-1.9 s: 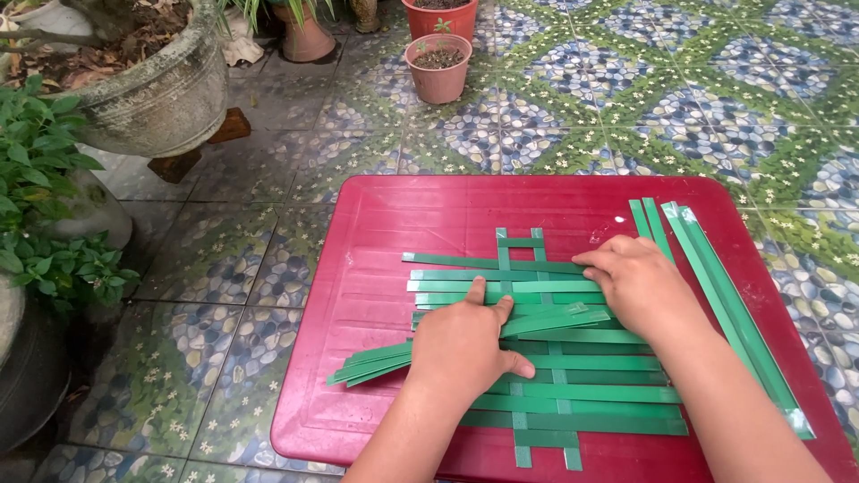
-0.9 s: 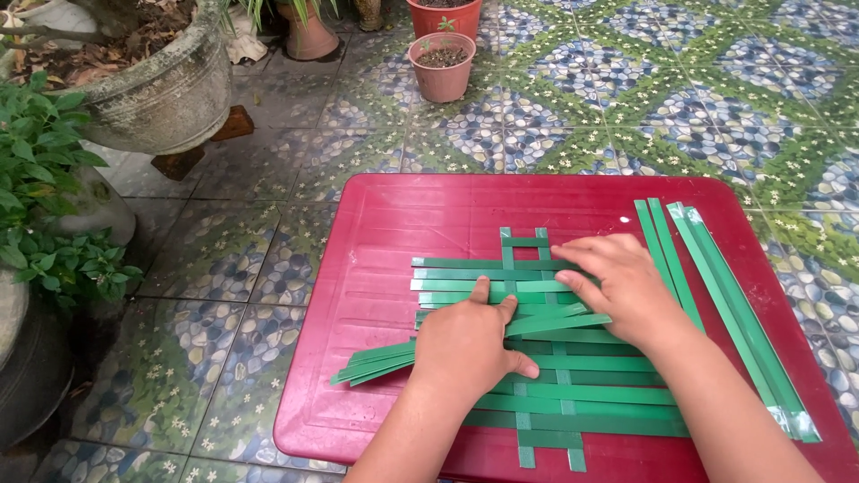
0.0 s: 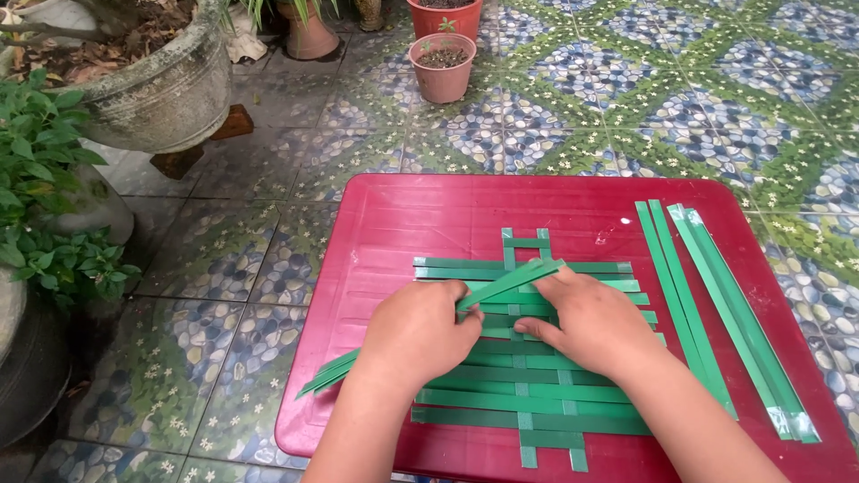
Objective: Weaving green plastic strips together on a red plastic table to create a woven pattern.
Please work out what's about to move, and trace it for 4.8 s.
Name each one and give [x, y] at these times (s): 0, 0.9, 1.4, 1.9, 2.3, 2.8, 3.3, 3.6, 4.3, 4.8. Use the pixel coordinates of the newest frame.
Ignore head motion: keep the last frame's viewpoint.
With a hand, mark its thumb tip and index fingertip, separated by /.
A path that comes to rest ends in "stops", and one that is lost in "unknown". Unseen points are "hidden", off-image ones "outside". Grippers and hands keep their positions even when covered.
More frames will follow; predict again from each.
bundle of green plastic strips: [436, 322] [432, 312] [303, 258] [310, 246] [384, 263] [462, 309] [464, 307] [463, 308] [430, 349] [444, 339]
green plastic strip: hidden [563, 281] [431, 250] [431, 247] [504, 253] [523, 253] stops
left hand: [477, 321]/[462, 302] [464, 316]/[476, 331] [348, 234]/[337, 255] [347, 230]/[338, 259] [420, 241]/[401, 261] [508, 303]/[487, 260] [511, 299]/[488, 257] [514, 302]/[492, 262] [477, 380]/[461, 333] [466, 342]/[465, 334]
right hand: [525, 326]/[538, 295] [657, 246]/[649, 243] [579, 292]/[575, 272] [533, 373]/[548, 321] [535, 373]/[546, 322] [534, 373]/[545, 322] [535, 373]/[546, 321] [537, 375]/[546, 322] [600, 357]/[591, 330] [607, 337]/[603, 337]

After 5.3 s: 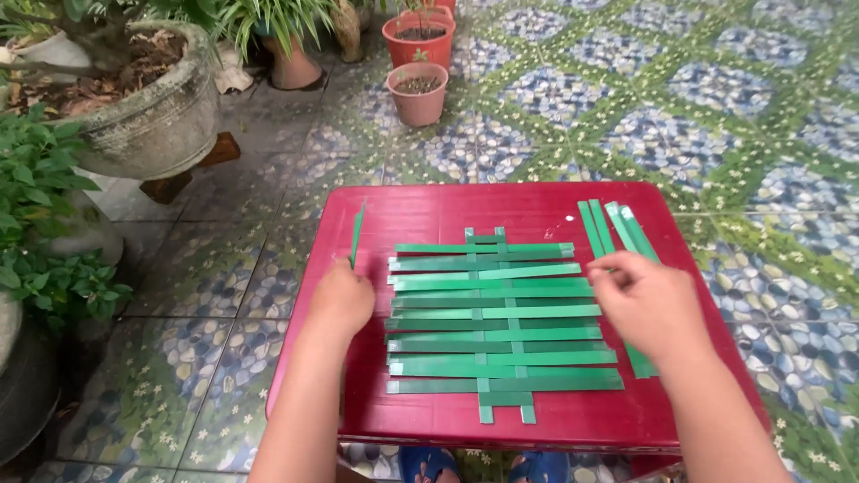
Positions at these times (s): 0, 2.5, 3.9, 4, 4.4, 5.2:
bundle of green plastic strips: [350, 275] [366, 282] [357, 287] stops
left hand: [351, 281]/[354, 270] [393, 240]/[383, 207] [476, 296]/[482, 285] [501, 318]/[505, 306] [504, 318]/[501, 324] [472, 371]/[472, 340]

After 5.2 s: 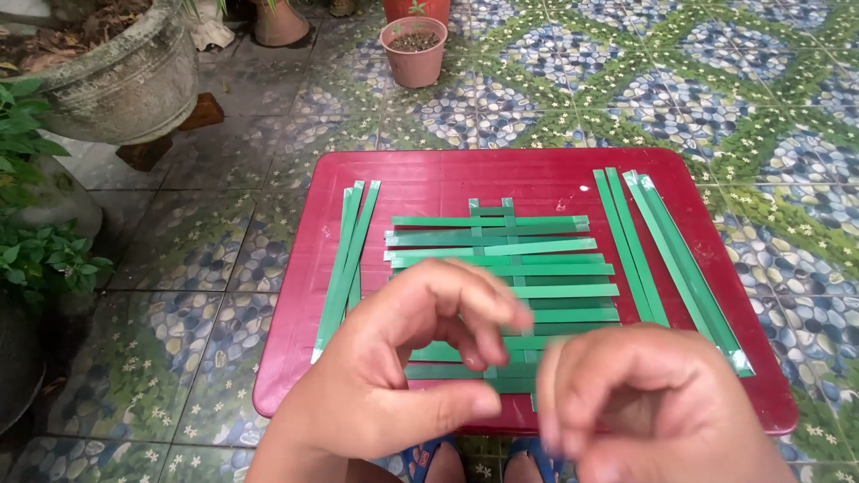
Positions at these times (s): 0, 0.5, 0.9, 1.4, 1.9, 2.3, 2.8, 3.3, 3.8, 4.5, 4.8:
green plastic strip: [629, 268] [629, 268] [629, 268] [629, 268] [628, 266] [624, 261] [537, 236] [477, 285] [472, 276] [457, 263] [440, 259]
left hand: [492, 396]/[490, 350] [489, 322]/[498, 301] [500, 364]/[496, 320] [520, 383]/[511, 335] [513, 368]/[506, 333] [507, 369]/[500, 335] [461, 265]/[459, 246] [379, 226]/[377, 245] [425, 240]/[413, 271] [468, 262]/[455, 283] [477, 271]/[472, 273]
right hand: [559, 455]/[575, 420] [594, 369]/[569, 339] [618, 324]/[604, 320] [657, 304]/[668, 312] [652, 325]/[673, 311] [661, 322]/[676, 312] [615, 300]/[616, 301] [565, 332]/[567, 341] [558, 329]/[560, 340] [532, 330]/[532, 347] [533, 324]/[531, 345]

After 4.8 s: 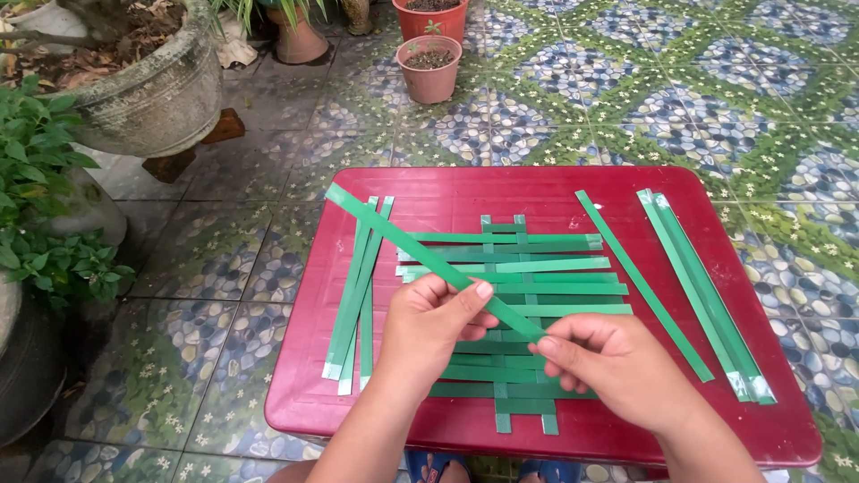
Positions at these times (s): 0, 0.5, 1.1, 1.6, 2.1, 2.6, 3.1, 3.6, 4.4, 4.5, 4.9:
green plastic strip: [451, 275] [475, 281] [470, 283] [521, 303] [548, 322] [568, 320] [627, 318] [689, 298] [680, 306] [679, 308] [719, 280]
green plastic strip: [642, 286] [642, 286] [655, 287] [677, 281] stops
left hand: [487, 287]/[482, 290] [499, 295]/[495, 309] [488, 292]/[497, 294] [531, 334]/[546, 330] [558, 352]/[558, 342] [581, 374]/[575, 347] [592, 367]/[594, 339] [584, 393]/[577, 374] [587, 408]/[579, 390] [586, 406]/[581, 385] [585, 399]/[584, 391]
right hand: [543, 342]/[541, 363] [573, 334]/[559, 324] [670, 315]/[673, 323] [595, 310]/[577, 306] [623, 315]/[609, 325] [588, 356]/[583, 368] [626, 326]/[630, 340] [692, 313]/[687, 314] [681, 318]/[678, 315] [682, 319]/[678, 316] [724, 306]/[711, 298]

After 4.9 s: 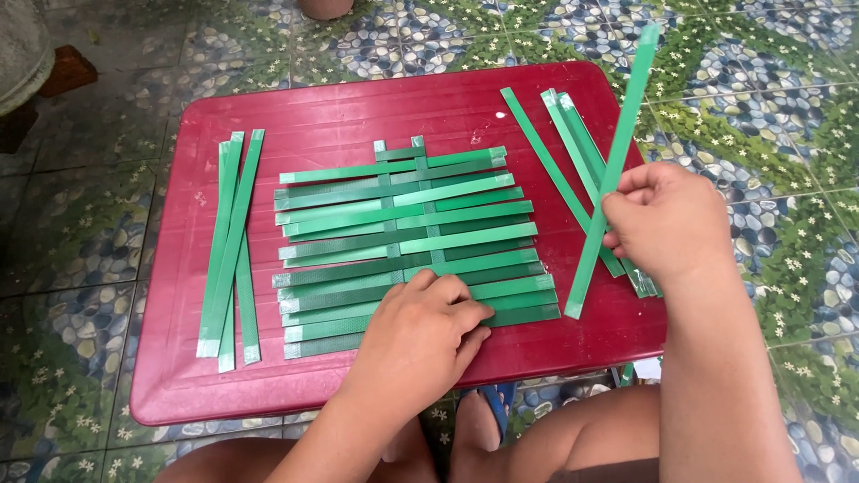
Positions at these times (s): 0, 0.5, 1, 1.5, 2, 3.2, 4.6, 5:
green plastic strip: [612, 177] [631, 163] [570, 224] [567, 242] stops
left hand: [487, 327]/[487, 319] [488, 312]/[484, 311] [495, 325]/[489, 300] [512, 307]/[516, 295] [514, 309]/[512, 288] [517, 304]/[515, 287] [520, 313]/[525, 300] [513, 307]/[516, 298]
right hand: [621, 206]/[609, 199] [634, 191]/[622, 182] [575, 224]/[570, 221] [567, 236]/[576, 230] [562, 234]/[567, 223] [568, 231]/[561, 231] stops

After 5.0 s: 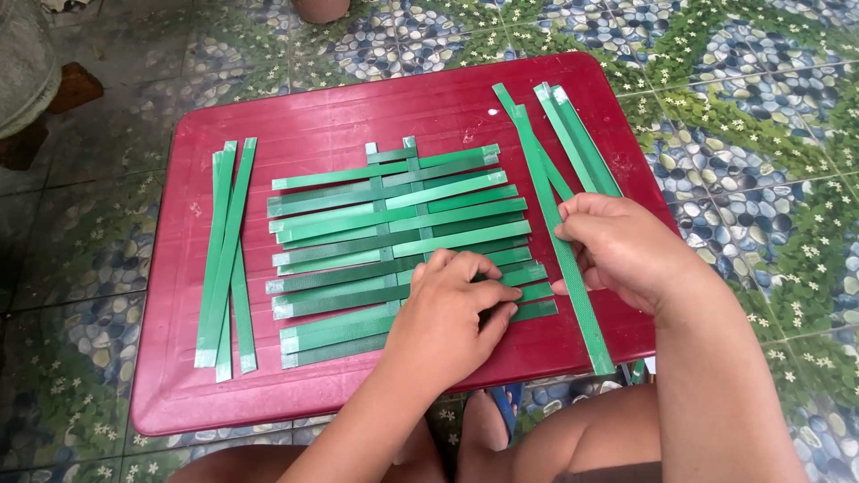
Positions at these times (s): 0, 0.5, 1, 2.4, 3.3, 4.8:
right hand: [562, 228]/[548, 230] [560, 226]/[549, 227] [562, 225]/[552, 229] [571, 309]/[561, 299] [577, 283]/[558, 280] [554, 326]/[570, 282]

